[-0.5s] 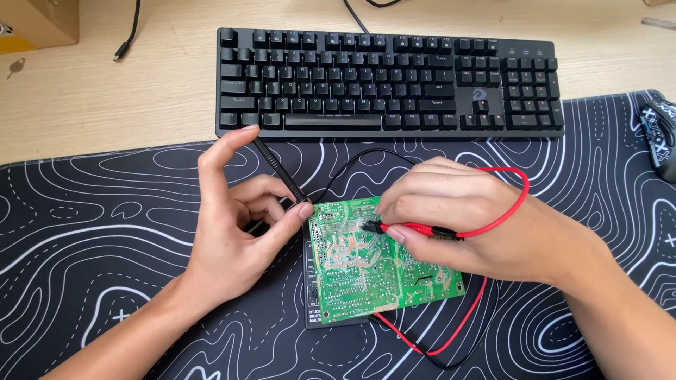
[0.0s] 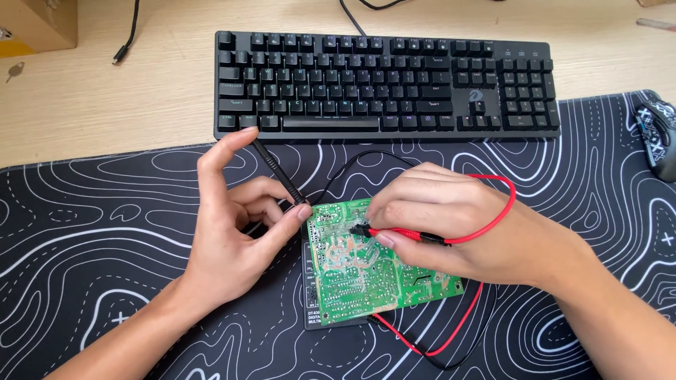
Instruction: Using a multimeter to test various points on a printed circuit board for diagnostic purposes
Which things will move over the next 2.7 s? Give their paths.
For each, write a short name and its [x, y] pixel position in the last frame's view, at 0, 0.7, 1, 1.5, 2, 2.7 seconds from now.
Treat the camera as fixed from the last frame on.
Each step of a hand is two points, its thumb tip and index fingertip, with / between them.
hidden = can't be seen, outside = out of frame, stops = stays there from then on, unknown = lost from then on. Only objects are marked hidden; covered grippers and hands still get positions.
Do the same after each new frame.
red multimeter probe: [401, 234] [397, 246] [396, 246] [427, 268] [397, 255] [391, 266]
left hand: [305, 213]/[253, 139] [305, 212]/[253, 138] [304, 210]/[252, 132] [299, 205]/[289, 202] [298, 203]/[293, 222] [294, 207]/[292, 238]
right hand: [382, 245]/[376, 239] [377, 255]/[374, 249] [375, 254]/[370, 247] [425, 280]/[409, 255] [412, 280]/[391, 258] [404, 306]/[385, 263]

